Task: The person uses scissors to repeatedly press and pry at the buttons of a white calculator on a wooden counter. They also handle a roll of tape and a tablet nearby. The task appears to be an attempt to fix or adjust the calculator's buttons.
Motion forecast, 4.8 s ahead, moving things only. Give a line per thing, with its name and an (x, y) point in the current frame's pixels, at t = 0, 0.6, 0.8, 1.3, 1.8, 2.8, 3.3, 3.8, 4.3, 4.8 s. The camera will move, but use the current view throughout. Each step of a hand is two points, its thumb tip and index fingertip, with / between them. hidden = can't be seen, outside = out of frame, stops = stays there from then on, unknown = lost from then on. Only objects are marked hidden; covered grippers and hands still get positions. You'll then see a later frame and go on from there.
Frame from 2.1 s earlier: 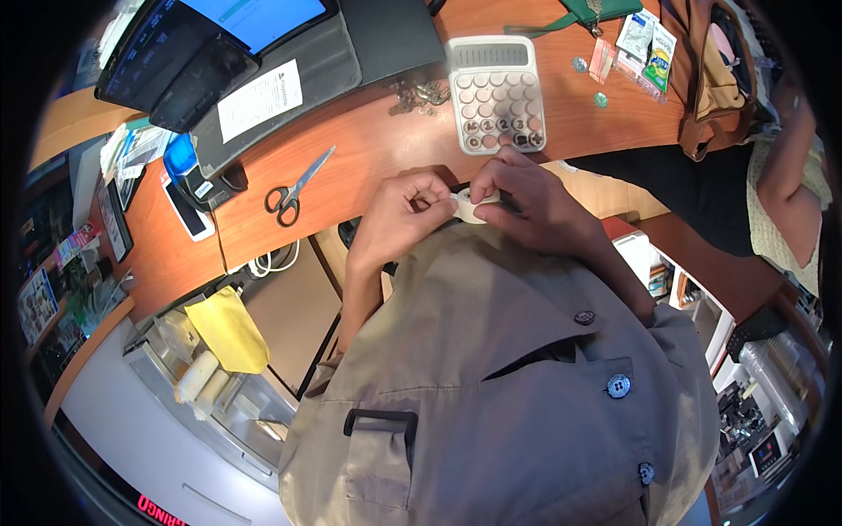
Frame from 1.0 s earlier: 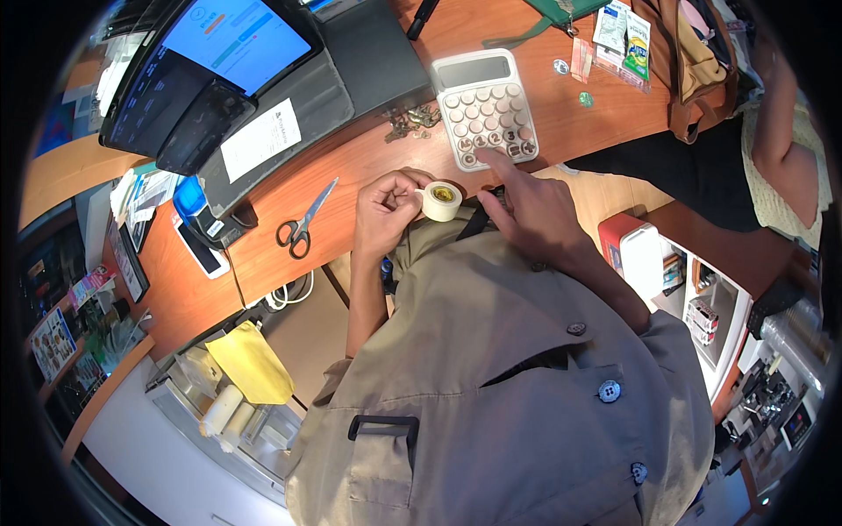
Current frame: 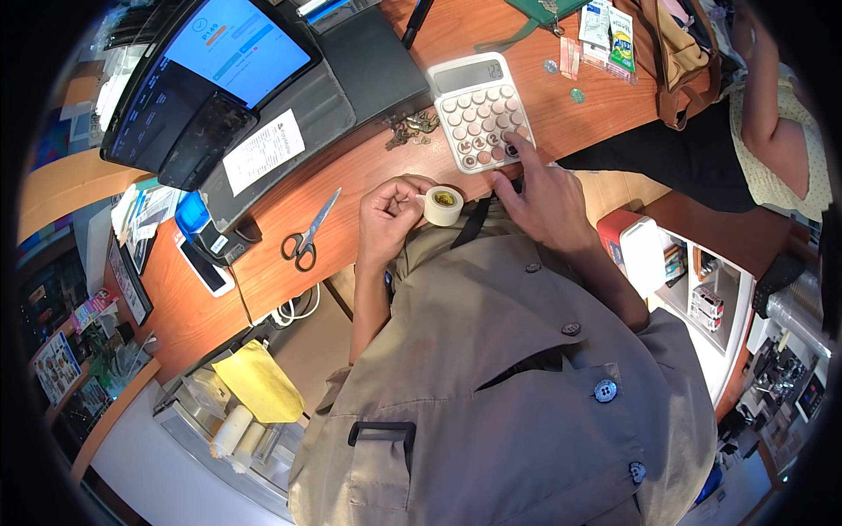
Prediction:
roll of tape: (443, 205) (443, 202) (446, 203) (510, 182) (535, 123) stops
left hand: (421, 200)/(418, 204) (420, 197)/(418, 201) (422, 196)/(421, 199) (468, 181)/(461, 179) (461, 141)/(453, 143) (463, 137)/(453, 140) (463, 142)/(455, 145) (451, 145)/(443, 146) (447, 141)/(443, 132) (458, 141)/(448, 130)
right hand: (497, 176)/(512, 138) (470, 191)/(465, 148) (466, 200)/(457, 160) (498, 199)/(482, 163) (515, 127)/(521, 112) stops

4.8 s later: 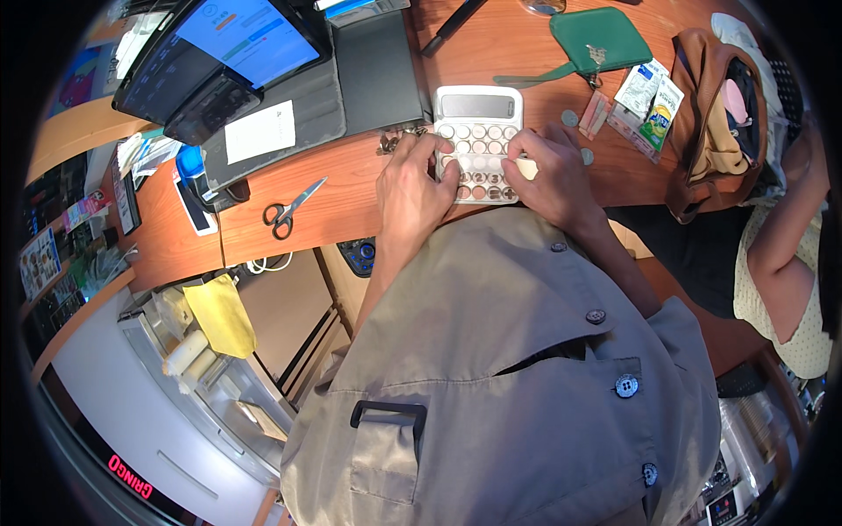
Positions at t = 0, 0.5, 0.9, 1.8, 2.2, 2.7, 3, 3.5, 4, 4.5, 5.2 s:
roll of tape: (526, 168) (527, 169) (526, 172) (541, 176) (543, 177) (535, 176) (531, 175) (523, 175) (523, 175) (523, 175) (545, 168)
black-handled scissors: (289, 209) (289, 209) (289, 209) (289, 209) (289, 209) (289, 209) (289, 209) (289, 209) (294, 206) (338, 208) (573, 201)
left hand: (451, 164)/(445, 150) (463, 169)/(466, 154) (472, 201)/(467, 165) (480, 197)/(462, 162) (483, 197)/(463, 163) (476, 194)/(461, 163) (478, 193)/(466, 162) (480, 192)/(464, 161) (313, 200)/(304, 173) (341, 209)/(335, 200) (605, 174)/(620, 182)
right hand: (507, 162)/(516, 157) (506, 163)/(515, 158) (507, 160)/(516, 156) (522, 166)/(527, 142) (522, 169)/(520, 150) (490, 187)/(484, 167) (492, 187)/(482, 163) (506, 186)/(501, 164) (544, 141)/(542, 106) (440, 240)/(427, 226) (536, 221)/(574, 185)

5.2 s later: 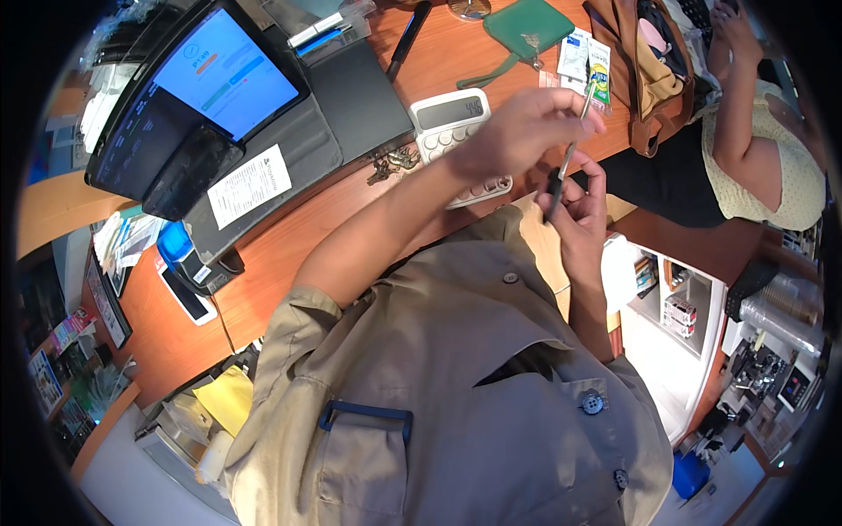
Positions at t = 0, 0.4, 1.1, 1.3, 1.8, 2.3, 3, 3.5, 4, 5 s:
roll of tape: (525, 148) (527, 148) (531, 146) (533, 145) (533, 145) (533, 145) (533, 145) (530, 134) (536, 113) (342, 226)
black-handled scissors: (566, 160) (534, 227) (523, 221) (522, 214) (517, 208) (517, 207) (518, 208) (518, 206) (524, 199) (516, 221)
left hand: (583, 127)/(595, 132) (527, 147)/(532, 134) (521, 153)/(536, 136) (522, 153)/(537, 136) (522, 152)/(535, 135) (523, 152)/(534, 136) (522, 152)/(536, 137) (522, 142)/(533, 128) (533, 125)/(541, 105) (450, 196)/(443, 166)
right hand: (537, 195)/(555, 154) (537, 246)/(525, 231) (523, 238)/(511, 219) (524, 232)/(511, 213) (521, 228)/(507, 209) (522, 224)/(506, 206) (521, 227)/(507, 206) (520, 224)/(506, 204) (526, 215)/(510, 195) (521, 241)/(506, 211)

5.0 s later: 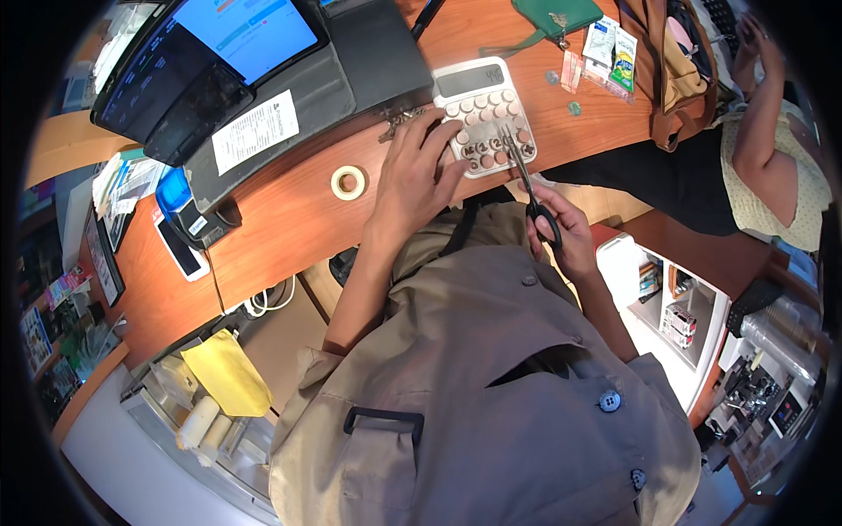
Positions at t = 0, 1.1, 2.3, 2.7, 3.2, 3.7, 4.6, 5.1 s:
white calculator: (484, 117) (484, 117) (484, 117) (484, 117) (489, 119) (506, 126) (521, 132) (519, 132)
black-handled scissors: (530, 195) (507, 186) (520, 185) (520, 184) (548, 192) (555, 206) (584, 172) (578, 171)
left hand: (464, 161)/(460, 129) (478, 169)/(476, 140) (479, 167)/(491, 139) (480, 167)/(490, 140) (494, 100)/(508, 78) (493, 102)/(488, 89) (533, 114)/(533, 96) (529, 115)/(532, 101)
right hand: (533, 216)/(520, 186) (506, 204)/(495, 181) (521, 201)/(509, 179) (520, 202)/(510, 179) (552, 208)/(533, 181) (561, 222)/(543, 195) (595, 184)/(576, 166) (582, 184)/(568, 161)

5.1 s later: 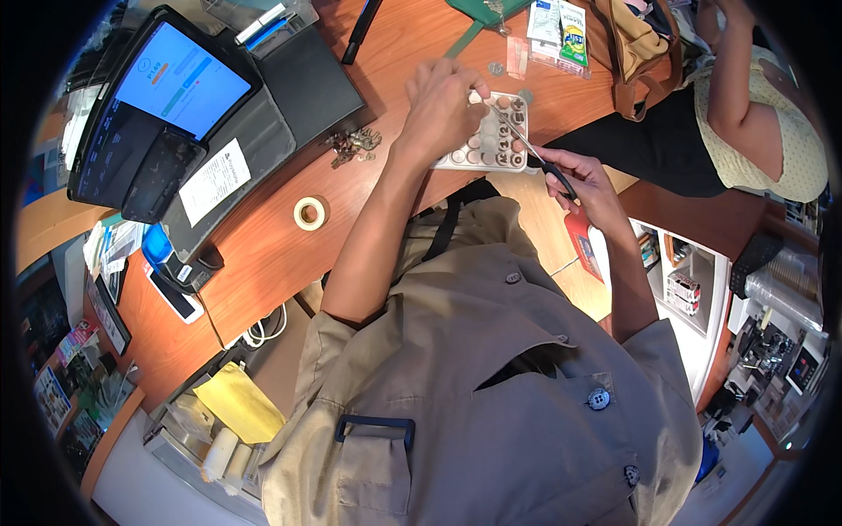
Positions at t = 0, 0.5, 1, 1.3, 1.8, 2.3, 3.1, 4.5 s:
black-handled scissors: (541, 159) (542, 160) (543, 156) (535, 155) (544, 155) (558, 143) (561, 122) (528, 199)
left hand: (481, 111)/(481, 96) (481, 111)/(483, 97) (481, 113)/(483, 99) (481, 113)/(484, 97) (478, 113)/(481, 87) (487, 84)/(490, 75) (456, 66)/(449, 81) (488, 173)/(476, 168)
right hand: (547, 172)/(529, 150) (547, 175)/(531, 147) (550, 170)/(534, 144) (543, 176)/(530, 150) (552, 168)/(533, 145) (573, 165)/(555, 126) (583, 148)/(558, 115) (531, 221)/(518, 189)

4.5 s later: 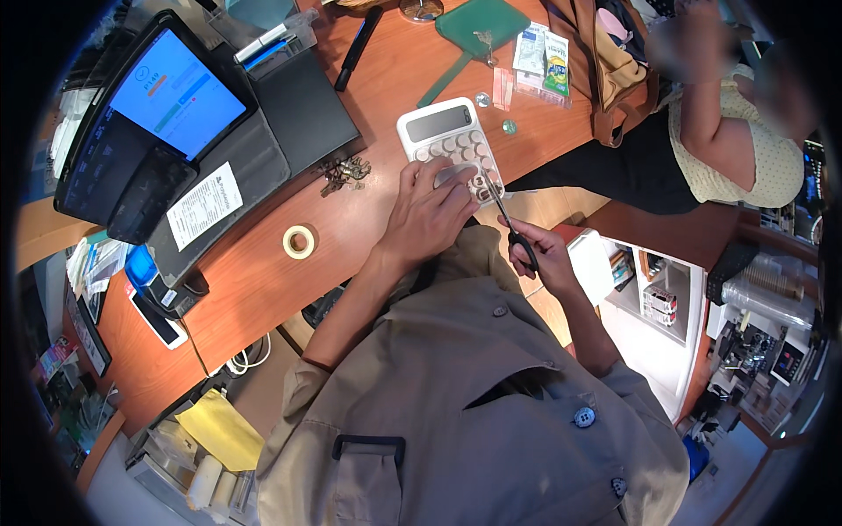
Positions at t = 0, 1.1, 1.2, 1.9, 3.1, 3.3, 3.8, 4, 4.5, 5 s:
black-handled scissors: (509, 226) (506, 228) (505, 222) (488, 229) (542, 185) (545, 181) (546, 177) (548, 178) (551, 173) (543, 142)
right hand: (513, 248)/(500, 217) (506, 243)/(497, 213) (502, 241)/(495, 211) (485, 243)/(479, 218) (549, 205)/(532, 186) (551, 198)/(531, 183) (555, 186)/(532, 173) (559, 184)/(533, 171) (557, 184)/(533, 168) (544, 160)/(530, 133)

